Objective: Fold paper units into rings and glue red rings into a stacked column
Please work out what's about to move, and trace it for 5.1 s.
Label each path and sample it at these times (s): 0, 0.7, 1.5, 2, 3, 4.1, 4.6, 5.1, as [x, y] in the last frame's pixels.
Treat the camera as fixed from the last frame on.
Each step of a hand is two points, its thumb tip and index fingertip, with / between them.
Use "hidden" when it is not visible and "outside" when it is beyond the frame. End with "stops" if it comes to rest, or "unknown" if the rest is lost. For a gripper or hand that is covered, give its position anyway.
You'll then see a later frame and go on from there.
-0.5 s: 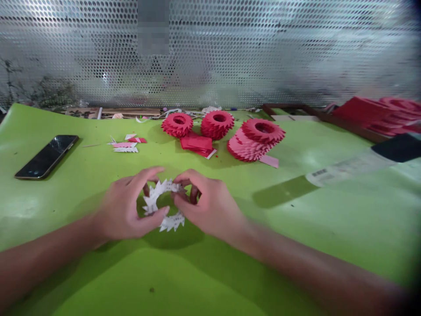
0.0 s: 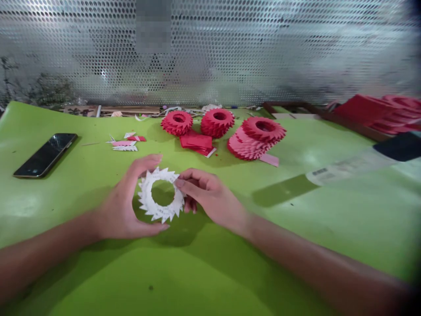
white folded paper ring: [162, 195] [160, 207] [160, 209] [166, 181] [166, 195] [167, 192] [168, 195] [169, 203]
left hand: [168, 223]/[162, 162] [165, 230]/[174, 176] [171, 231]/[174, 175] [167, 204]/[170, 183] [163, 211]/[168, 205] [164, 211]/[165, 202] [164, 207]/[168, 205] [164, 199]/[164, 203]
right hand: [170, 181]/[176, 187] [163, 193]/[167, 200] [169, 177]/[158, 198] [173, 178]/[175, 190] [173, 216]/[172, 207] [171, 213]/[173, 204] [172, 212]/[175, 204] [172, 201]/[168, 204]

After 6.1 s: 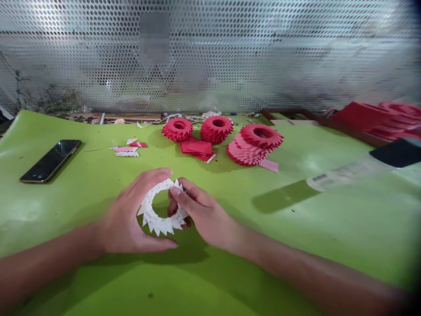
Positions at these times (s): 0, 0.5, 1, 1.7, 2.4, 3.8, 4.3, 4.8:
white folded paper ring: [163, 206] [165, 211] [163, 213] [159, 204] [140, 177] [134, 168] stops
stacked column of red paper rings: [216, 129] [216, 129] [216, 129] [216, 129] [216, 131] [171, 198] [172, 203] [171, 203]
thin red paper ring: hidden hidden hidden hidden hidden [222, 113] [209, 128] [209, 128]
thin red paper ring: hidden hidden hidden hidden hidden [222, 120] [210, 132] [210, 132]
left hand: [174, 236]/[171, 175] [174, 247]/[173, 182] [175, 231]/[176, 181] [171, 223]/[167, 175] [145, 179]/[147, 164] [170, 223]/[169, 184] [162, 203]/[171, 187] [168, 229]/[165, 178]
right hand: [167, 186]/[169, 201] [167, 187]/[170, 195] [166, 188]/[166, 193] [171, 183]/[172, 201] [213, 127]/[215, 122] [214, 120]/[215, 117] [206, 129]/[207, 123] [203, 187]/[192, 166]

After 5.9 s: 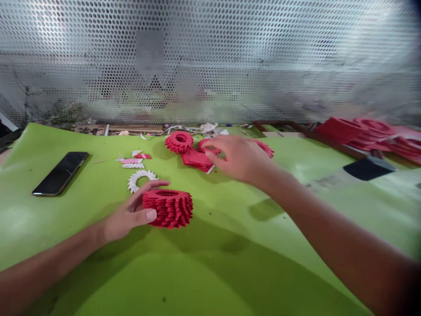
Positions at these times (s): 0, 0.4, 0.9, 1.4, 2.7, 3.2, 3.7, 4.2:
stacked column of red paper rings: [168, 208] [163, 206] [165, 209] [165, 209] [176, 222] [179, 231] [179, 223] [174, 219]
thin red paper ring: [206, 145] [206, 145] [206, 145] [206, 145] [206, 145] [205, 142] [193, 190] [208, 200]
left hand: [157, 212]/[168, 184] [147, 206]/[171, 179] [150, 211]/[169, 181] [152, 214]/[169, 186] [167, 249]/[174, 196] [174, 267]/[182, 206] [177, 248]/[167, 186] [171, 247]/[171, 195]

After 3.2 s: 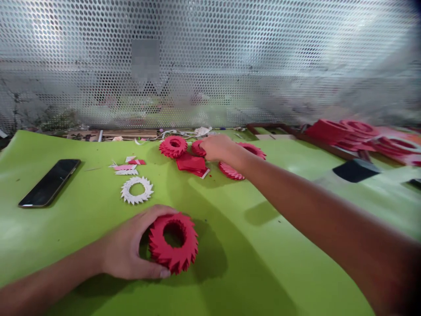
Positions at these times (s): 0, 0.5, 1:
stacked column of red paper rings: [173, 241] [173, 231] [168, 227]
thin red paper ring: [199, 147] [186, 196] [203, 206]
left hand: [168, 280]/[176, 214] [171, 259]/[161, 193] [166, 258]/[165, 202]
right hand: [210, 156]/[207, 156] [202, 197]/[198, 198] [244, 216]/[233, 209]

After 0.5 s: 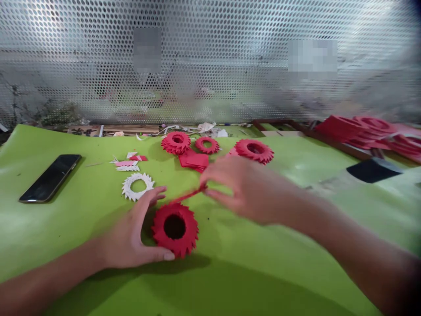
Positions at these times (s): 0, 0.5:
thin red paper ring: [189, 194] [206, 204]
left hand: [172, 257]/[163, 190] [167, 256]/[166, 200]
right hand: [205, 195]/[200, 196] [248, 215]/[237, 208]

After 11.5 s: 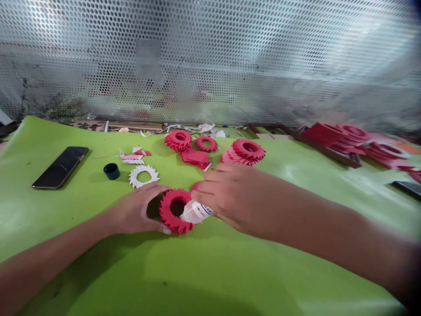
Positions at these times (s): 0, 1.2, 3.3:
clear glue bottle: [199, 211] [183, 203] [280, 170]
right hand: [216, 200]/[205, 206] [199, 190]/[193, 200] [264, 169]/[269, 166]

